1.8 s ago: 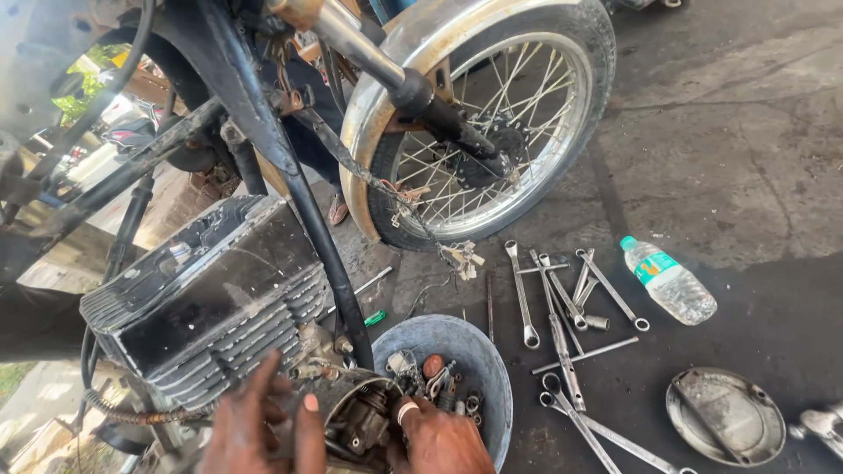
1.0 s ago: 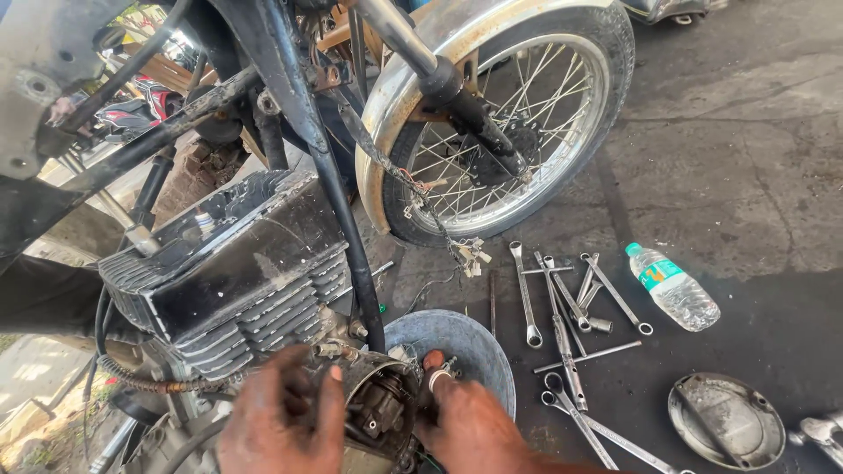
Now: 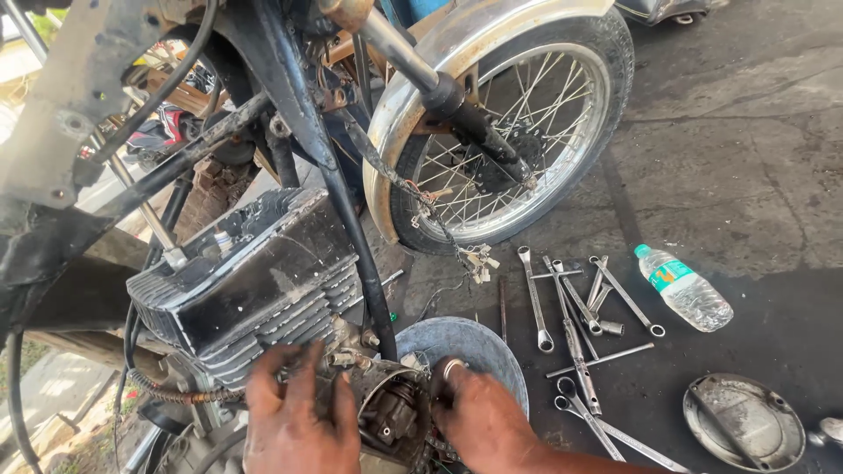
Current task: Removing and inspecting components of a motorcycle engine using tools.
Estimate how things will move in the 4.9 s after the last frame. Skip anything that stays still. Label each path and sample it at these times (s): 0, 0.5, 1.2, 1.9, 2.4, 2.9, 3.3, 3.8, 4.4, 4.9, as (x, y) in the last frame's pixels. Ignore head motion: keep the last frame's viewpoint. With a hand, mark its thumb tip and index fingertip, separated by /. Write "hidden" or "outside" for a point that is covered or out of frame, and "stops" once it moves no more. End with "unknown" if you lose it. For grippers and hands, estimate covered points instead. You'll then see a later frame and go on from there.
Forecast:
cable with rusty coiled sheath and grey end sleeve: (187, 398) (187, 398) (202, 396) (171, 397) (163, 405) (182, 390) (168, 396) (169, 391) (156, 385) (183, 374)
left hand: (337, 381)/(316, 346) (333, 370)/(317, 349) (306, 376)/(283, 358) (236, 375)/(217, 411) (211, 393)/(148, 412) (223, 399)/(119, 413) (215, 378)/(168, 383) (225, 381)/(192, 381) (199, 380)/(203, 378) (223, 358)/(223, 364)
right hand: (439, 399)/(445, 385) (409, 364)/(412, 339) (357, 362)/(349, 339) (354, 332)/(361, 323) (327, 365)/(329, 337) (343, 363)/(338, 340) (340, 340)/(344, 334) (330, 364)/(328, 341) (345, 339)/(351, 326) (330, 337)/(353, 323)

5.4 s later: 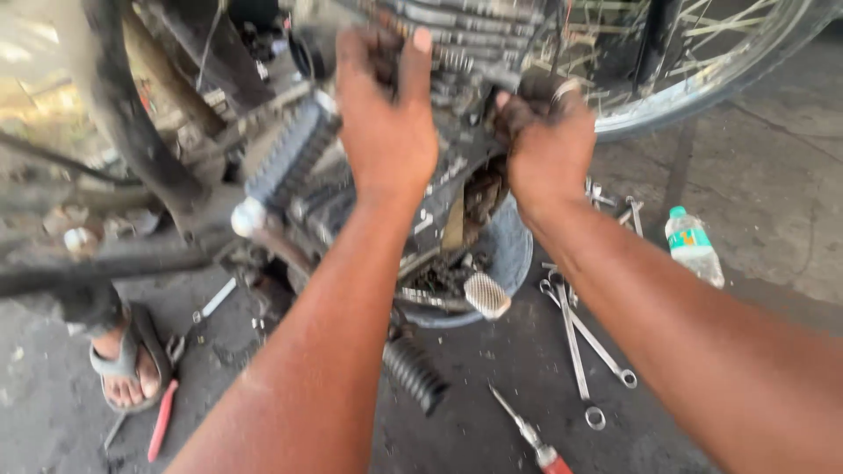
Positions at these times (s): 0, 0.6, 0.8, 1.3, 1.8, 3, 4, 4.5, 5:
cable with rusty coiled sheath and grey end sleeve: (393, 22) (388, 33) (392, 35) (386, 38) (386, 33) (390, 34) (395, 34) (389, 37) (372, 31)
left hand: (422, 42)/(398, 58) (429, 42)/(396, 60) (428, 45)/(400, 65) (430, 50)/(402, 66) (428, 47)/(400, 53) (425, 51)/(397, 44) (424, 50)/(385, 48) (433, 51)/(392, 55) (438, 60)/(385, 48)
right hand: (501, 100)/(513, 87) (478, 119)/(493, 107) (497, 112)/(502, 96) (489, 107)/(491, 95) (480, 113)/(496, 98) (504, 104)/(505, 107) (488, 102)/(512, 125) (487, 104)/(530, 119) (478, 111)/(498, 115)

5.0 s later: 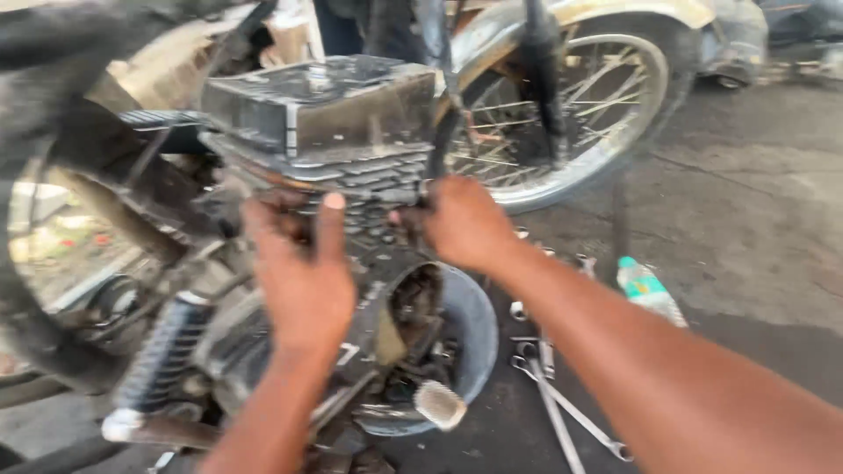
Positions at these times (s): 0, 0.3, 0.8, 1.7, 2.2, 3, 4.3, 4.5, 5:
cable with rusty coiled sheath and grey end sleeve: (274, 179) (259, 181) (275, 168) (253, 165) (265, 164) (254, 160) (277, 101) (267, 141) (262, 121)
left hand: (333, 201)/(284, 197) (357, 196)/(335, 224) (396, 210)/(382, 197) (400, 206)/(395, 212) (397, 194)/(396, 200) (384, 190)/(375, 174) (371, 182)/(366, 179) (373, 188)/(368, 182) (397, 185)/(391, 178)
right hand: (393, 221)/(417, 218) (399, 227)/(425, 229) (404, 226)/(410, 211) (410, 218)/(401, 209) (412, 207)/(422, 218) (390, 219)/(402, 217) (392, 224)/(395, 217) (397, 217)/(397, 192) (408, 174)/(402, 157)

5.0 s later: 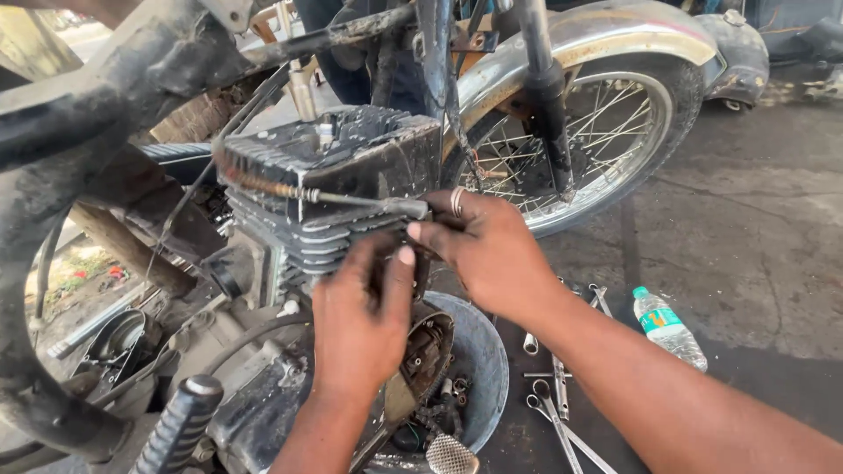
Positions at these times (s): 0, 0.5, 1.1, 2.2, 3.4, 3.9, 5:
cable with rusty coiled sheath and grey end sleeve: (270, 187) (243, 207) (246, 223) stops
small metal coil spring: hidden hidden hidden hidden (442, 342) (453, 329) (486, 303)
left hand: (407, 251)/(401, 241) (409, 274)/(406, 283) (397, 255)/(388, 280) (402, 250)/(381, 285) (406, 263)/(387, 299) (402, 256)/(381, 285) (472, 324)/(468, 302)
right hand: (417, 237)/(410, 217) (404, 264)/(401, 235) (437, 348)/(448, 352) (480, 401)/(494, 397) (465, 389)/(484, 380) (485, 354)/(502, 343) (498, 287)/(498, 314)

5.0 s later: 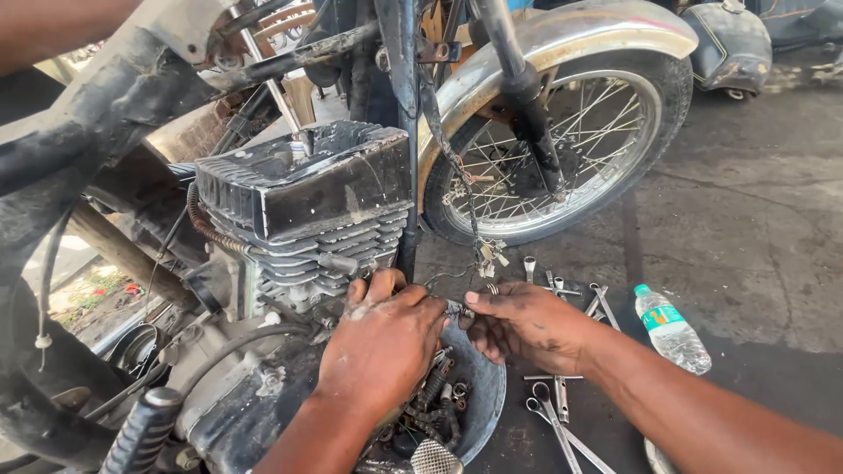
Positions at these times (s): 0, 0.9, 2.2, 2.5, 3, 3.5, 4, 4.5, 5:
small metal coil spring: (456, 311) (447, 312) (453, 314) (455, 312) (452, 312) (442, 317) (451, 331) hidden hidden
left hand: (440, 332)/(438, 309) (435, 328)/(425, 320) (429, 334)/(431, 315) (435, 333)/(429, 317) (436, 332)/(432, 319) (444, 336)/(431, 320) (450, 353)/(435, 332) (448, 323)/(431, 305) (447, 319)/(440, 301)
right hand: (468, 295)/(470, 321) (461, 323)/(460, 308) (460, 301)/(456, 309) (480, 291)/(473, 296) (464, 324)/(464, 317) (451, 325)/(455, 319) (470, 326)/(469, 317) (688, 154)/(690, 150) (547, 224)/(543, 224)

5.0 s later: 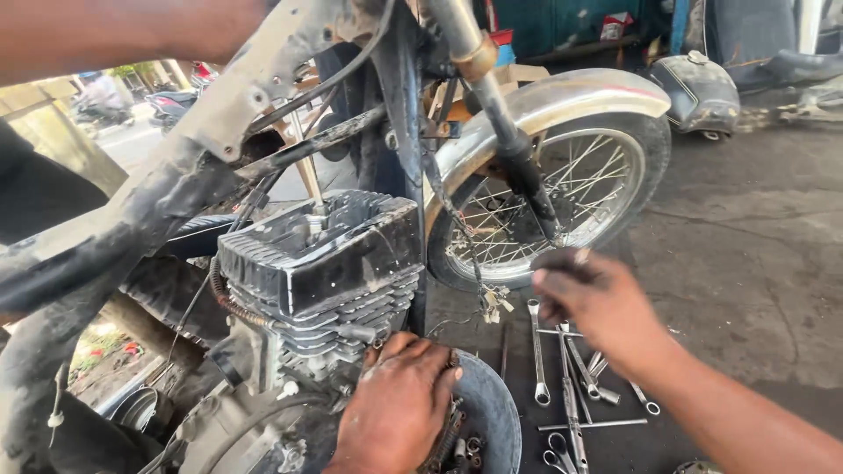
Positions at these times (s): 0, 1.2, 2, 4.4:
left hand: (456, 372)/(447, 352) (445, 360)/(431, 333) (436, 355)/(424, 319) (438, 368)/(432, 340)
right hand: (545, 275)/(541, 274) (473, 337)/(469, 341) (464, 317)/(460, 317) (587, 416)/(565, 424)

